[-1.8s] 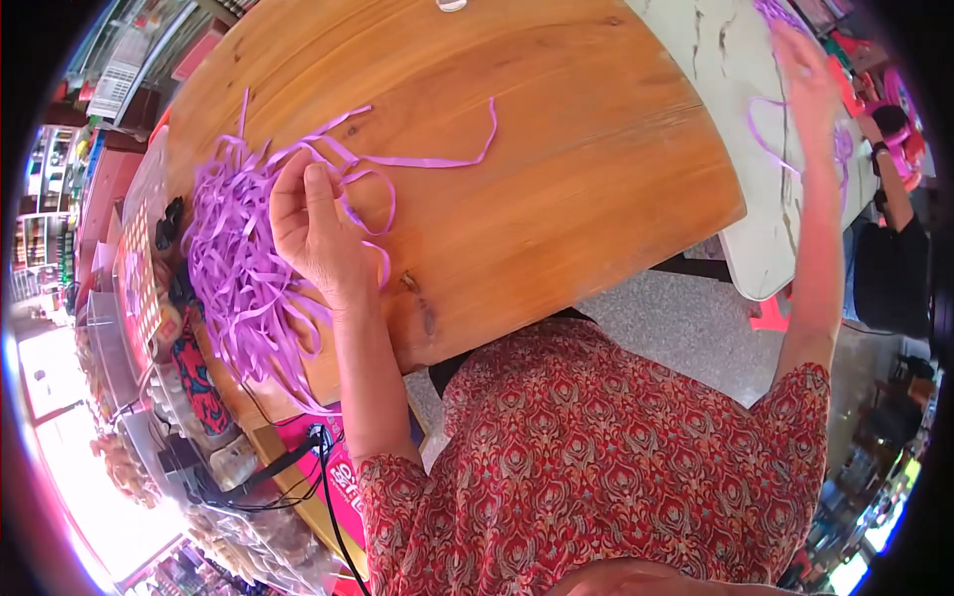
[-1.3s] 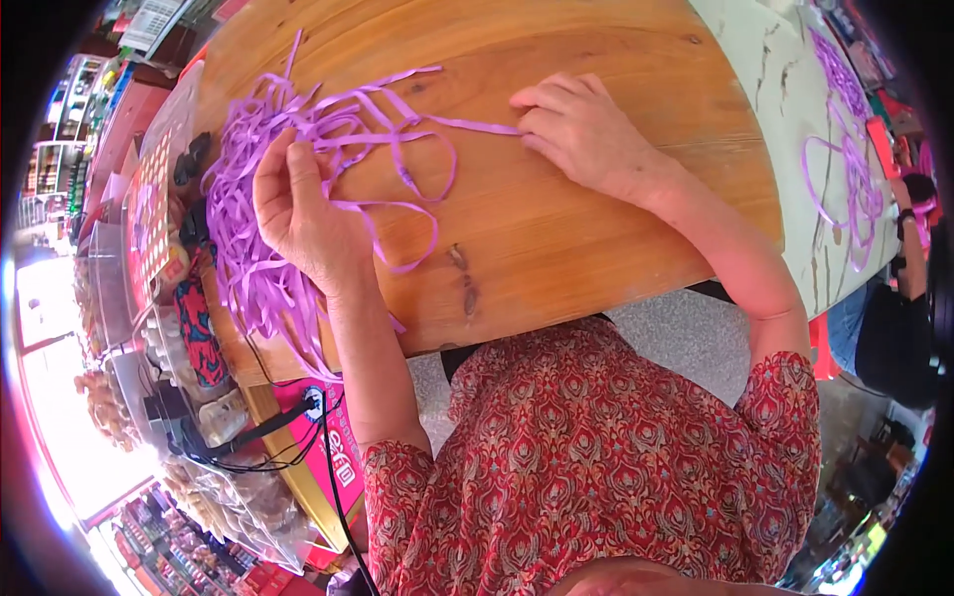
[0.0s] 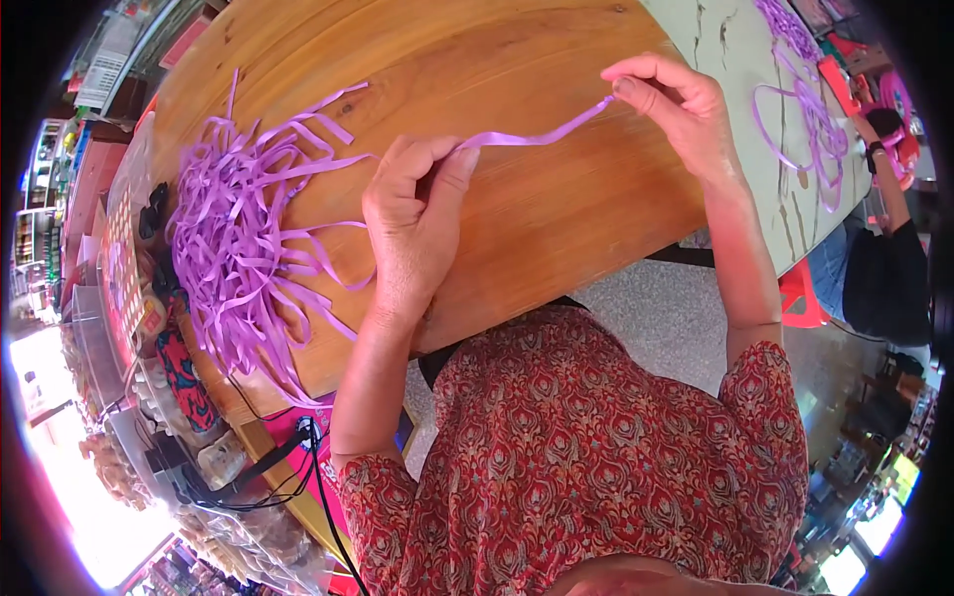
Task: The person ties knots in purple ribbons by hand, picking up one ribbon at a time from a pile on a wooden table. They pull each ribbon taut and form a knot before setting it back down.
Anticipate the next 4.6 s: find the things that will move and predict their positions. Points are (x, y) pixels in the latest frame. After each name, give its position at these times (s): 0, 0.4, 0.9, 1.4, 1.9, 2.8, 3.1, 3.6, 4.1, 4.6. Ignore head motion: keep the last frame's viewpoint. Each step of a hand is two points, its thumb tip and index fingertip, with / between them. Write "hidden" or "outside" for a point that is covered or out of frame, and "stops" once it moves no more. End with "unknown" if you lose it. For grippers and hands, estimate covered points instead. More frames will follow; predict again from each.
purple ribbon: (499, 139) (390, 244) (461, 132) (521, 112) (521, 111) (522, 122) (526, 134) (486, 144) (484, 127) (506, 116)
left hand: (469, 156)/(467, 151) outside/(554, 3) (183, 153)/(205, 124) (184, 174)/(204, 153) (188, 170)/(208, 150) (503, 122)/(500, 118) (519, 131)/(517, 118) (394, 115)/(385, 101) (507, 149)/(497, 114) (416, 146)/(419, 135)
right hand: (621, 90)/(607, 80) (531, 212)/(510, 153) (633, 114)/(615, 109) (658, 95)/(635, 91) (658, 89)/(635, 88) (566, 142)/(550, 104) (562, 146)/(544, 110) (518, 135)/(494, 101) (514, 129)/(508, 113) (608, 105)/(590, 90)

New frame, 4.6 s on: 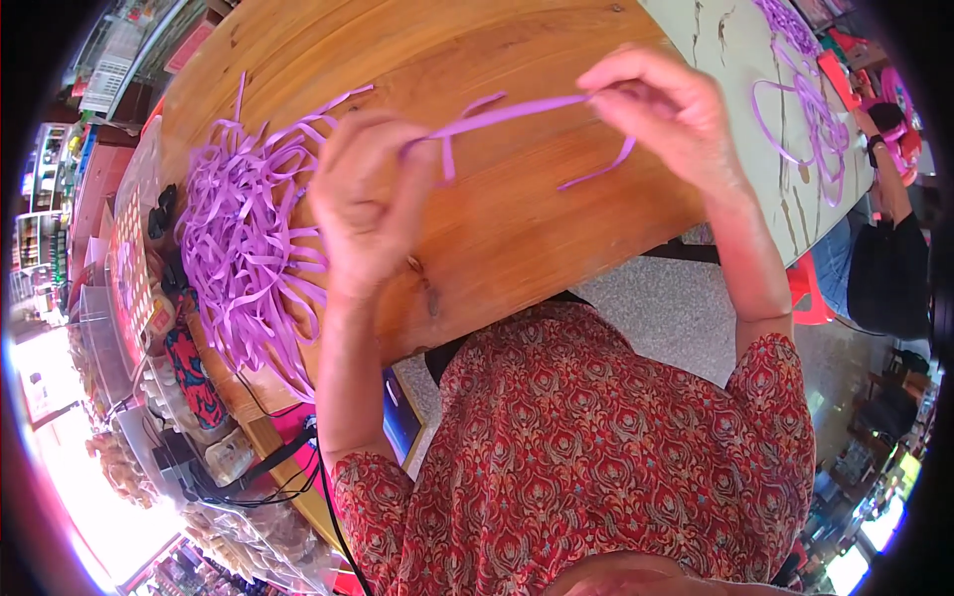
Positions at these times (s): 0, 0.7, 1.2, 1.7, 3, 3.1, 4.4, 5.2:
purple ribbon: (507, 113) (488, 101) (498, 149) (475, 149) (474, 158) (476, 157) (463, 136) (474, 165)
left hand: (422, 144)/(425, 133) (181, 265)/(187, 254) (251, 194)/(265, 201) (439, 157)/(438, 127) (443, 143)/(454, 128) (446, 142)/(457, 127) (476, 158)/(469, 118) (179, 185)/(199, 168)
right hand: (606, 103)/(589, 88) (772, 92)/(765, 73) (727, 75)/(723, 53) (517, 126)/(490, 103) (501, 98)/(495, 89) (499, 101)/(493, 92) (478, 135)/(477, 120) (762, 36)/(752, 22)

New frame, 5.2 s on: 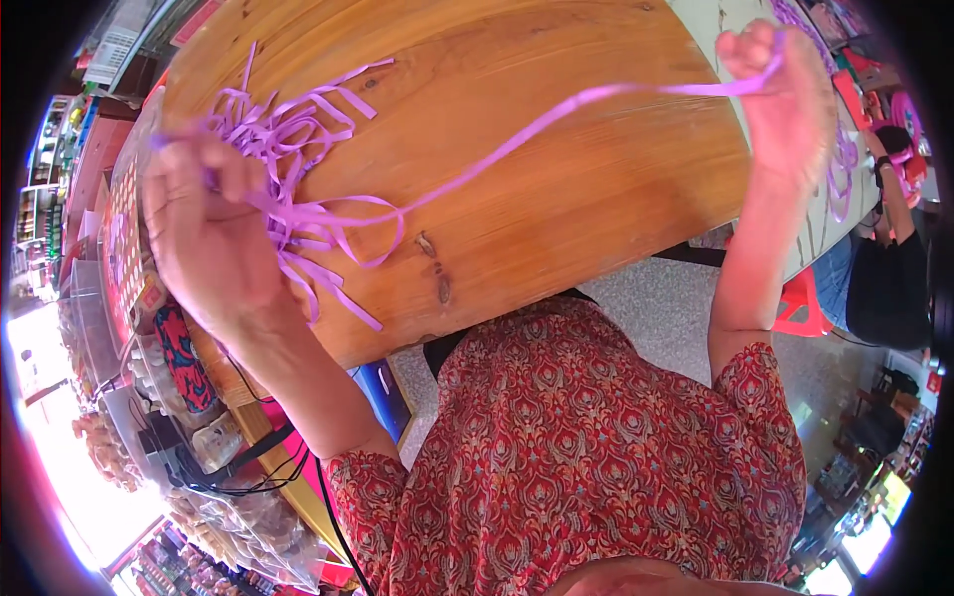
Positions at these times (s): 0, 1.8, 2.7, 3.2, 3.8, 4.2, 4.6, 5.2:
purple ribbon: (514, 142) (500, 139) (508, 148) (515, 166) (541, 198) (541, 209) (528, 142) (658, 107)
left hand: (181, 145)/(205, 127) (495, 157)/(487, 136) (504, 163)/(500, 142) (514, 182)/(507, 167) (540, 215)/(534, 197) (543, 221)/(533, 204) (484, 166)/(509, 147) (432, 143)/(424, 115)
right hand: (792, 49)/(784, 35) (520, 145)/(509, 121) (524, 156)/(520, 134) (525, 184)/(524, 152) (545, 224)/(545, 184) (534, 236)/(539, 202) (550, 144)/(541, 129) (782, 75)/(771, 62)

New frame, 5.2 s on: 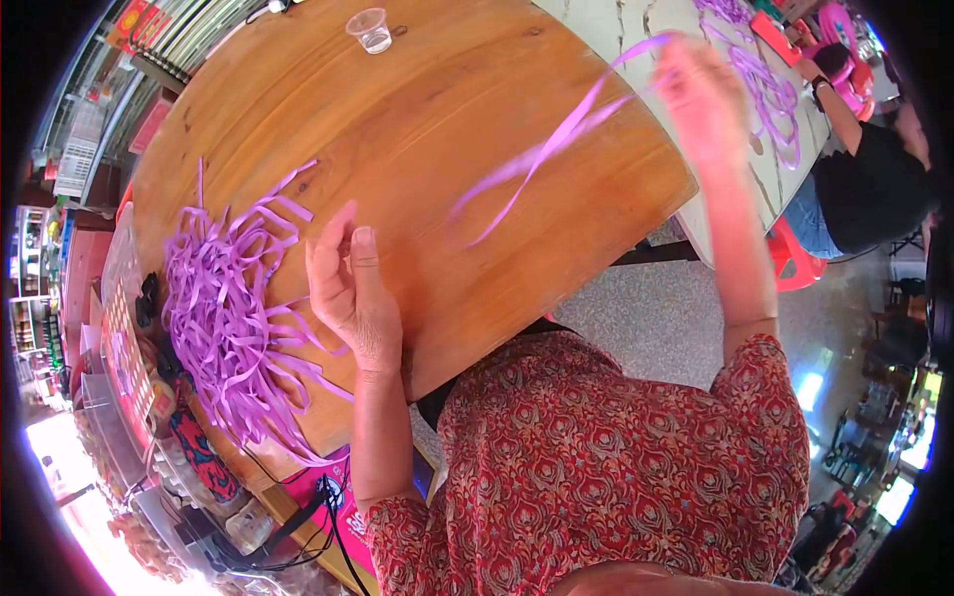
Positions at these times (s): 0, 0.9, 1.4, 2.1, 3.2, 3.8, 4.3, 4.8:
purple ribbon: hidden hidden (262, 253) (444, 228) (402, 178) (393, 180) (340, 195) (323, 204)
left hand: (360, 235)/(348, 211) (494, 246)/(484, 233) (503, 268)/(498, 252) (422, 205)/(421, 181) (369, 185)/(361, 171) (418, 191)/(427, 188) (443, 198)/(444, 194) (431, 193)/(426, 184)
right hand: (681, 51)/(667, 42) (316, 259)/(303, 253) (275, 214)/(273, 210) (420, 176)/(412, 161) (473, 174)/(469, 164) (449, 162)/(440, 146) (469, 187)/(451, 176) (479, 200)/(459, 200)

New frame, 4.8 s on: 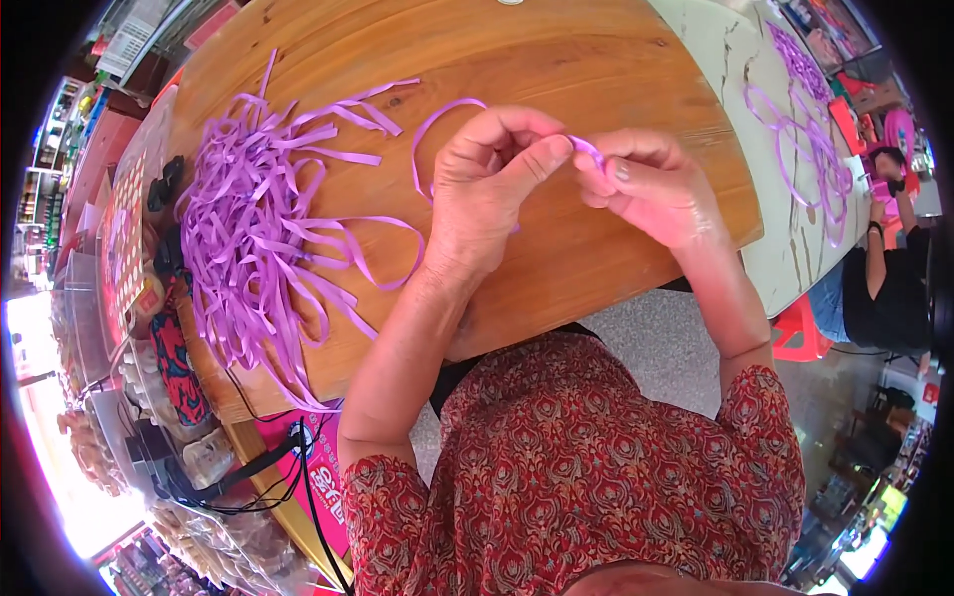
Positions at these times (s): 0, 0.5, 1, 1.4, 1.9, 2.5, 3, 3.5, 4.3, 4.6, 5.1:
purple ribbon: (440, 116) (441, 111) (443, 113) (448, 111) (452, 110) (456, 109) (463, 112) (463, 110) (478, 107) stops
left hand: (562, 147)/(560, 136) (554, 149)/(554, 130) (548, 145)/(548, 138) (547, 151)/(548, 143) (547, 149)/(544, 149) (542, 139)/(538, 134) (541, 148)/(550, 137) (530, 145)/(539, 134) (555, 161)/(555, 141) (553, 160)/(553, 144) (559, 158)/(562, 161)
right hand: (610, 169)/(590, 162) (576, 141)/(555, 112) (568, 148)/(558, 125) (566, 159)/(548, 133) (578, 142)/(569, 124) (559, 145)/(567, 132) (580, 135)/(572, 138) (577, 134)/(574, 121) (588, 135)/(585, 126) (592, 139)/(591, 111) (579, 171)/(583, 150)

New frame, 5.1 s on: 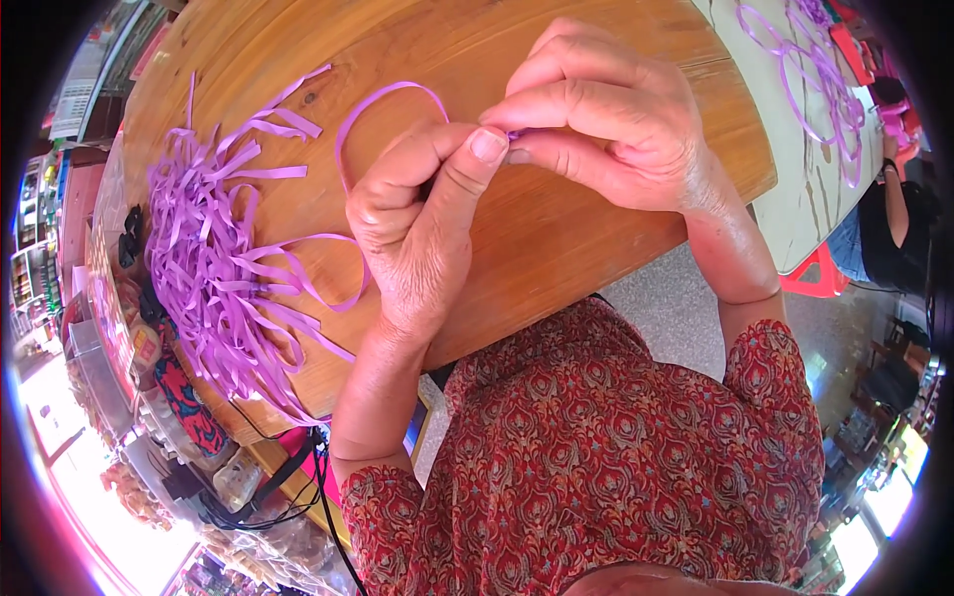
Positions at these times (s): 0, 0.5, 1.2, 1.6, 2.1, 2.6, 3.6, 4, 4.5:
purple ribbon: (370, 97) (378, 96) (374, 99) (416, 105) (413, 80) (405, 81) (439, 128) (396, 157) (373, 193)
left hand: (493, 135)/(500, 136) (503, 151)/(503, 153) (478, 147)/(483, 149) (386, 134)/(392, 141) (432, 135)/(442, 141) (463, 132)/(469, 134) (114, 249)/(126, 228) (517, 137)/(506, 93) (461, 112)/(439, 67)
right hand: (521, 149)/(518, 122) (557, 129)/(568, 112) (531, 151)/(521, 113) (594, 87)/(594, 65) (562, 142)/(566, 83) (529, 135)/(548, 114) (607, 110)/(586, 100) (555, 102)/(530, 88) (572, 100)/(556, 85)

